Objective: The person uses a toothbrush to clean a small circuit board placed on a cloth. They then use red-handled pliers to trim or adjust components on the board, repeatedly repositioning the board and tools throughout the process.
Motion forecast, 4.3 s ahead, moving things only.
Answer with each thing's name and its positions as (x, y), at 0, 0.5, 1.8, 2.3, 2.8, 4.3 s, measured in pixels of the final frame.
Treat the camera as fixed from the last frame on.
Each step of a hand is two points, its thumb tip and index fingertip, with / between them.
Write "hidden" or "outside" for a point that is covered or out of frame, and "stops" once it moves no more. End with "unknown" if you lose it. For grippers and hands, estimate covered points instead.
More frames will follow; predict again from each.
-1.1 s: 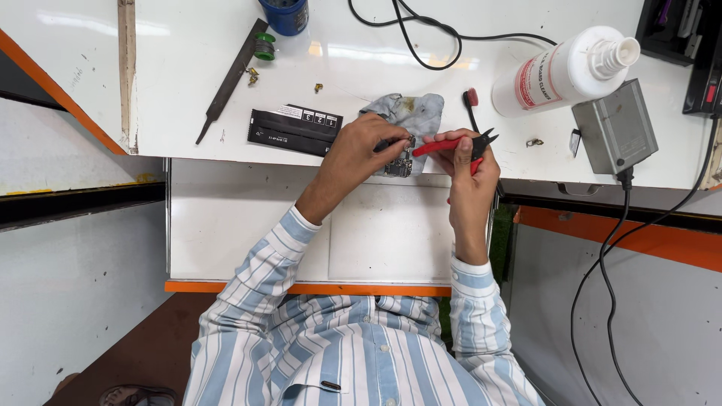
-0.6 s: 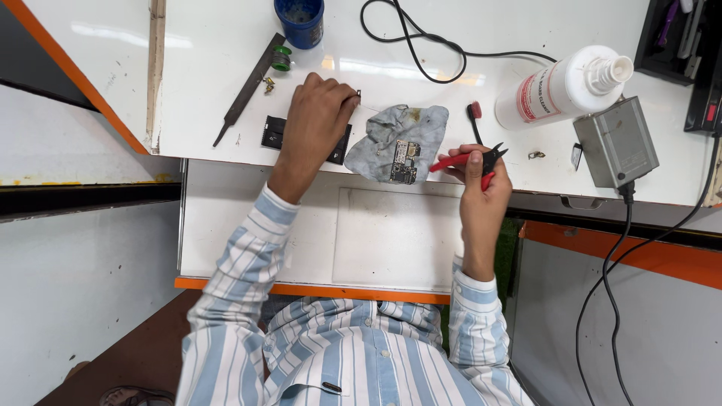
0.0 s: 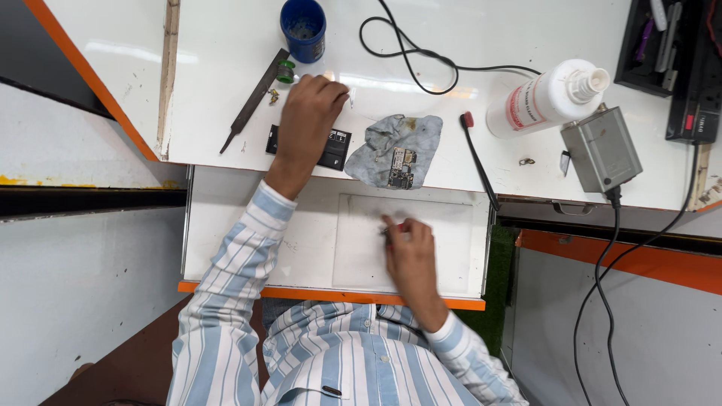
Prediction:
red-handled cutting pliers: (387, 231) (384, 244) (384, 244) (384, 244) (384, 244) (446, 227)
small paper cup of tea: hidden hidden hidden (716, 169) (680, 161) (668, 163)
left hand: (342, 100)/(343, 92) (290, 135)/(291, 120) (280, 195)/(283, 185) (264, 200)/(264, 193) (252, 205)/(244, 209) (384, 181)/(375, 175)
right hand: (390, 243)/(386, 217) (629, 47)/outside outside (698, 166)/outside (667, 147)/(697, 145) (436, 229)/(438, 221)

